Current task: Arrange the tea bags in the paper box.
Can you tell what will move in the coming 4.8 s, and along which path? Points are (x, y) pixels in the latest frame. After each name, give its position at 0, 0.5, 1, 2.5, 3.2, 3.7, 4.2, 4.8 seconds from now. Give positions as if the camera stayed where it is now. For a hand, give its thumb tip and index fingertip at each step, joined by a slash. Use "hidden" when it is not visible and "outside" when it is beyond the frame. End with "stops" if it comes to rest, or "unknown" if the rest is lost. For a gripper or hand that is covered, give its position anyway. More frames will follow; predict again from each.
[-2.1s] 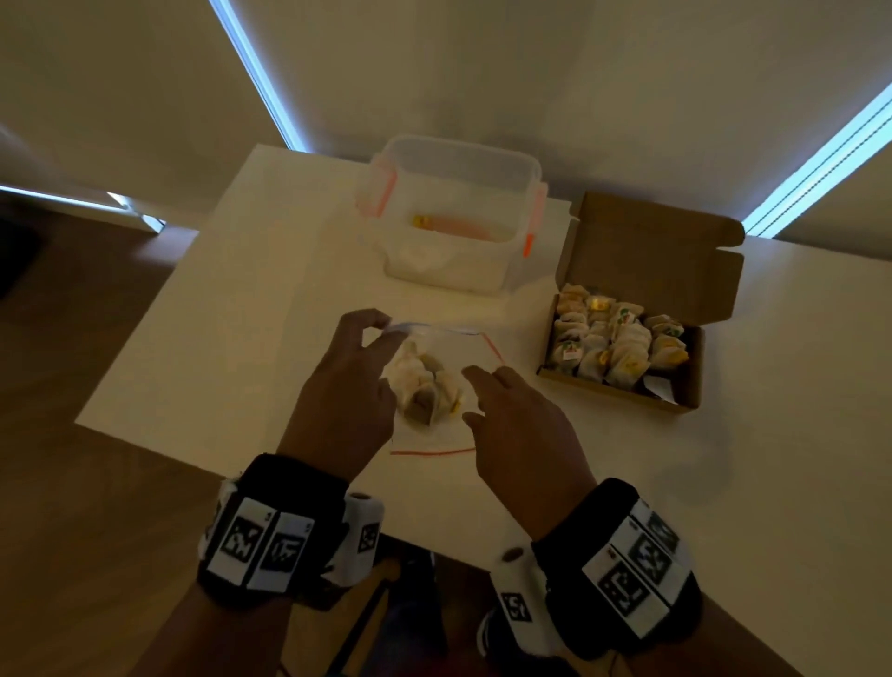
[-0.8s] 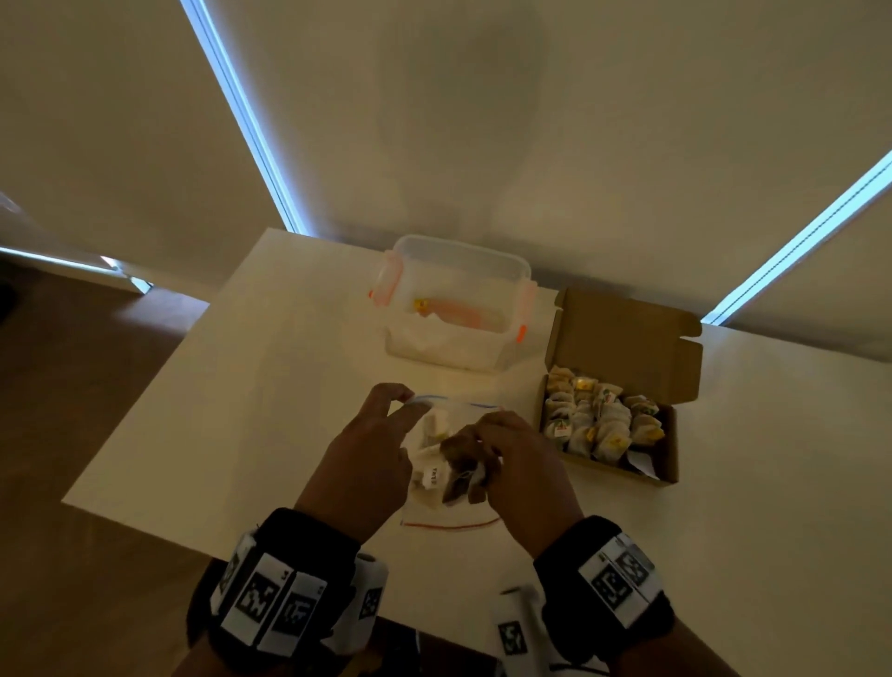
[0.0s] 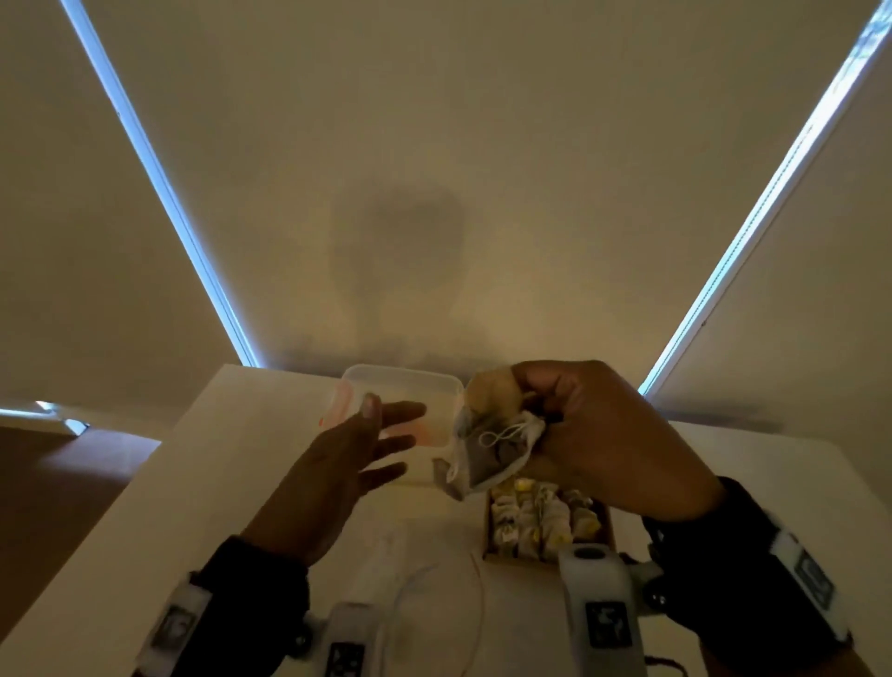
brown tea bag with white tag: (492, 395) (554, 300) (526, 321) (638, 195) (646, 232) (657, 239) (666, 211) (626, 199)
white tea bag with green tag: hidden hidden hidden hidden (492, 391) (468, 375) (485, 316) (527, 286)
left hand: (372, 390)/(425, 405) (469, 284)/(591, 320) (518, 306)/(555, 307) (480, 290)/(487, 292) (472, 261)/(490, 266) (484, 238)/(500, 240) (551, 130)/(558, 173) (620, 145)/(618, 156)
right hand: (496, 446)/(470, 406) (544, 349)/(531, 317) (530, 342)/(523, 285) (664, 131)/(637, 167) (644, 184)/(630, 197) (672, 185)/(645, 195) (693, 152)/(657, 163) (643, 133)/(623, 144)

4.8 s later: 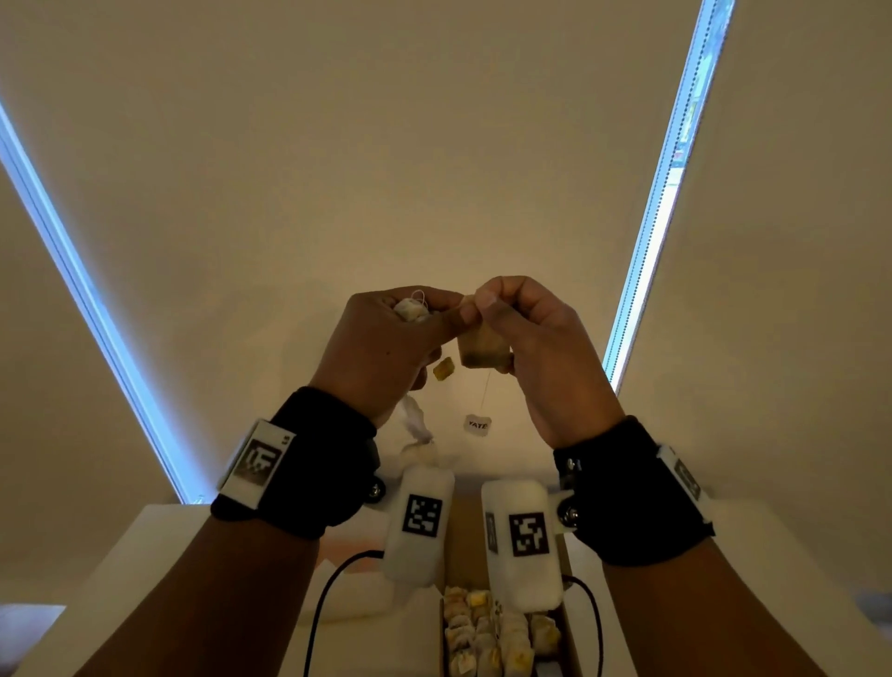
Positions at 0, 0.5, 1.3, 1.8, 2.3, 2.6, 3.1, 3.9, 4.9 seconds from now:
brown tea bag with white tag: (482, 343) (450, 352) (437, 305) (436, 267) (449, 295) (458, 360) (441, 323) (524, 278) (536, 265)
white tea bag with yellow tag: hidden hidden hidden hidden hidden hidden hidden (395, 288) (468, 260)
white tea bag with green tag: (414, 420) (377, 423) (372, 400) (357, 392) (365, 406) (361, 427) (370, 417) (385, 400) hidden
left hand: (469, 305)/(471, 311) (443, 305)/(453, 311) (413, 271)/(423, 284) (403, 241)/(419, 249) (438, 254)/(449, 273) (464, 316)/(467, 324) (435, 278)/(445, 297) (412, 218)/(447, 278) (425, 231)/(455, 299)
right hand: (485, 295)/(470, 305) (480, 297)/(471, 341) (468, 342)/(442, 352) (464, 403)/(437, 413) (474, 369)/(451, 353) (496, 285)/(474, 270) (458, 300)/(459, 284) (510, 249)/(494, 240) (487, 226)/(470, 264)

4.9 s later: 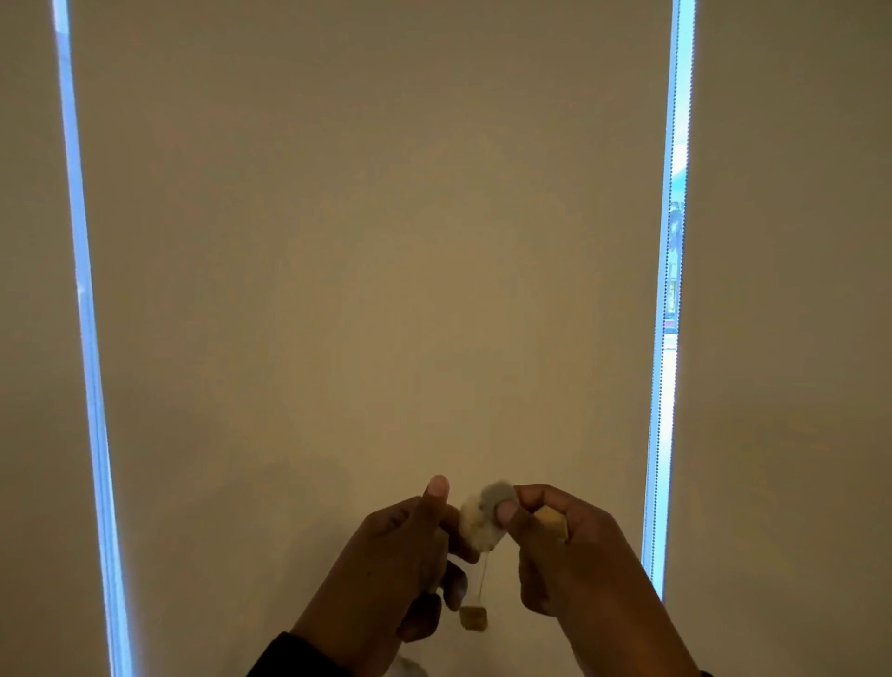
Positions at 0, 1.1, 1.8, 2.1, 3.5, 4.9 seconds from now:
brown tea bag with white tag: (551, 523) (543, 544) (536, 601) (538, 607) (532, 595) (537, 570)
white tea bag with yellow tag: (486, 515) (482, 514) (481, 502) (475, 469) (467, 527) (462, 579)
white tea bag with green tag: hidden (381, 641) (378, 622) (387, 580) (382, 660) outside
left hand: (446, 481)/(474, 540) (451, 480)/(475, 485) (458, 466)/(466, 475) (451, 425)/(459, 439) (463, 479)/(471, 506) (455, 571)/(460, 584)
right hand: (502, 483)/(488, 518) (483, 530)/(472, 564) (501, 555)/(469, 588) (497, 594)/(472, 624) (485, 596)/(472, 610) (480, 571)/(483, 575)

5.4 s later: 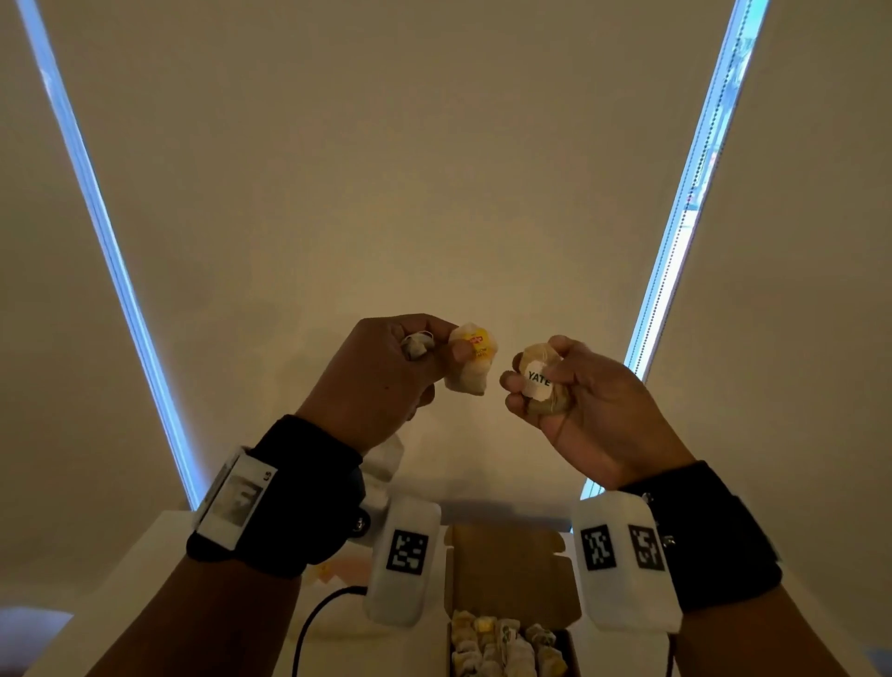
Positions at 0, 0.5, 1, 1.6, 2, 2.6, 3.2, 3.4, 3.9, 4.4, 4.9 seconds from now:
brown tea bag with white tag: (542, 378) (510, 366) (499, 371) (533, 474) (551, 608) outside (551, 669) hidden hidden hidden hidden
white tea bag with yellow tag: (471, 359) (495, 365) (496, 359) (532, 471) (548, 602) outside (551, 674) (553, 674) outside hidden hidden
greyish white tea bag: hidden hidden hidden hidden hidden hidden hidden (484, 616) (489, 529) (470, 485) (499, 452)
white tea bag with green tag: (383, 458) (427, 468) hidden hidden hidden hidden hidden hidden (479, 631) (445, 587) (411, 543)
left hand: (467, 338)/(470, 356) (486, 350)/(487, 336) (501, 339)/(488, 349) (524, 465)/(522, 461) (538, 616)/(544, 622) outside/(533, 676) (490, 602)/(513, 642) (474, 570)/(507, 591) (487, 540)/(514, 519) (470, 466)/(497, 469) (439, 454)/(465, 453)
right hand: (539, 373)/(548, 351) (514, 368)/(534, 372) (497, 373)/(492, 352) (535, 485)/(531, 453) (556, 613)/(551, 595) outside (564, 660)/(554, 653) (542, 605)/(533, 601) (506, 535)/(508, 532) (488, 485)/(486, 479) (518, 453)/(494, 443)

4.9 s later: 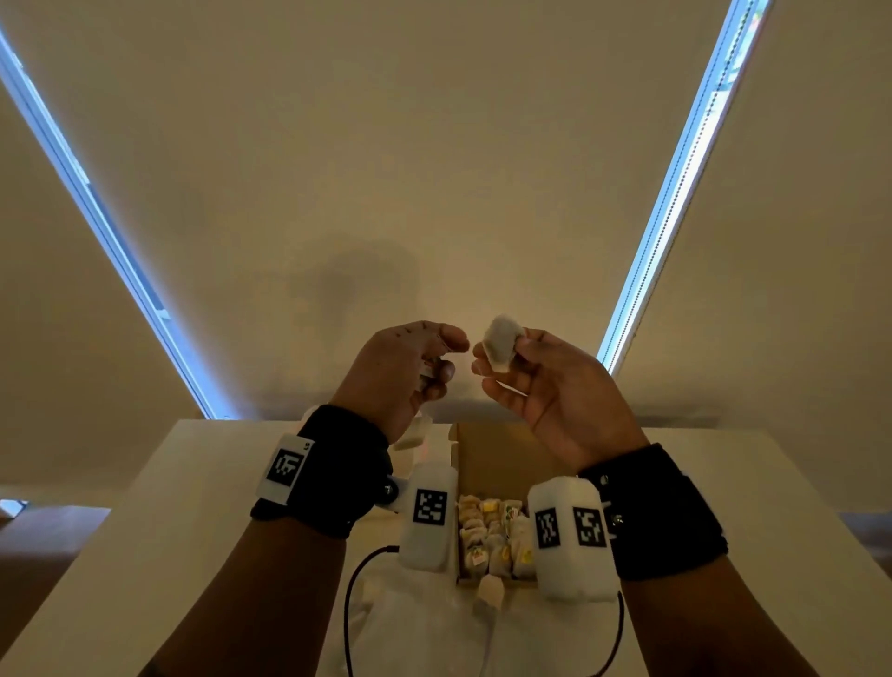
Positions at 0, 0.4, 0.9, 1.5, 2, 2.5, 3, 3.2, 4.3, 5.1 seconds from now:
greyish white tea bag: (502, 342) (545, 315) (500, 330) (531, 321) (497, 326) (469, 318) (522, 343) (533, 346) (597, 290) hidden
white tea bag with green tag: (411, 434) (410, 433) (411, 450) (432, 447) (407, 441) (394, 431) (402, 434) (396, 444) (420, 430) (474, 421)
left hand: (437, 347)/(465, 344) (417, 335)/(444, 338) (424, 327)/(456, 353) (427, 315)/(458, 336) (469, 334)/(478, 308) (446, 290)/(453, 304) (411, 268)/(460, 309) (399, 269)/(458, 319) (399, 316)/(451, 324) (491, 365)/(500, 363)
right hand: (522, 342)/(496, 333) (563, 317)/(540, 306) (516, 328)/(492, 324) (538, 325)/(519, 309) (514, 329)/(492, 317) (493, 304)/(474, 319) (520, 335)/(520, 323) (527, 338)/(513, 310) (560, 263)/(560, 296) (545, 198)/(529, 214)

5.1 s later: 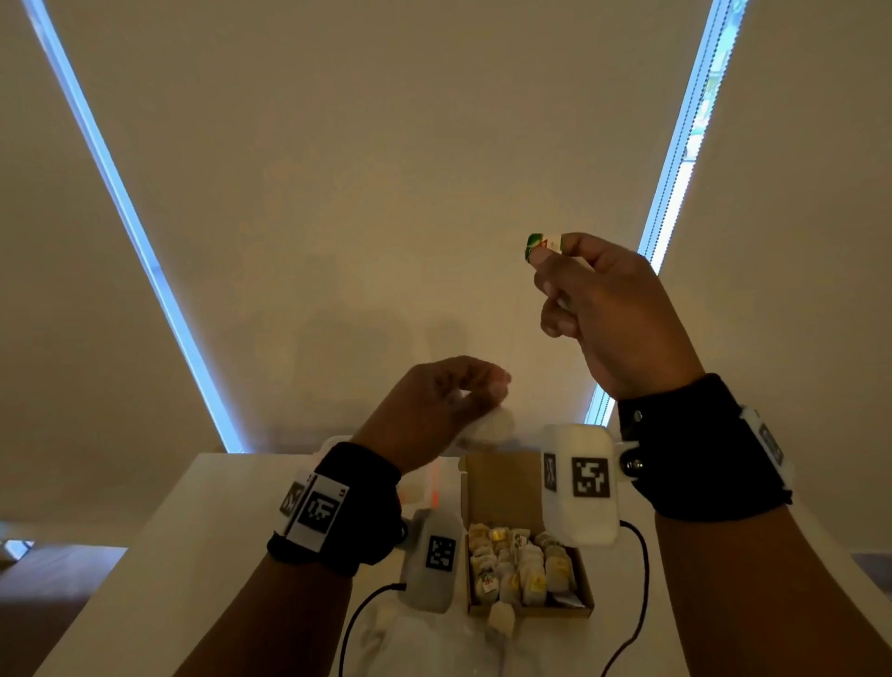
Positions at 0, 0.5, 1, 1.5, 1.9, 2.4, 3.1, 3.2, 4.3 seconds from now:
greyish white tea bag: hidden hidden (605, 263) (537, 367) hidden hidden (551, 280) (551, 278) (495, 321)
white tea bag with green tag: (488, 426) (494, 368) (488, 366) (454, 289) (478, 260) (489, 298) (498, 270) (496, 272) (494, 306)
left hand: (500, 383)/(507, 383) (529, 376)/(518, 343) (476, 342)/(487, 354) (438, 261)/(447, 285) (471, 235)/(477, 269) (488, 270)/(494, 278) (494, 269)/(500, 270) (490, 273)/(496, 267) (487, 291)/(490, 298)
right hand: (538, 253)/(527, 264) (555, 227)/(543, 245) (586, 213)/(580, 226) (492, 367)/(496, 377) (516, 342)/(518, 359) (524, 244)/(514, 265) (513, 265)/(510, 266) (509, 265)/(510, 268) (522, 292)/(512, 288)

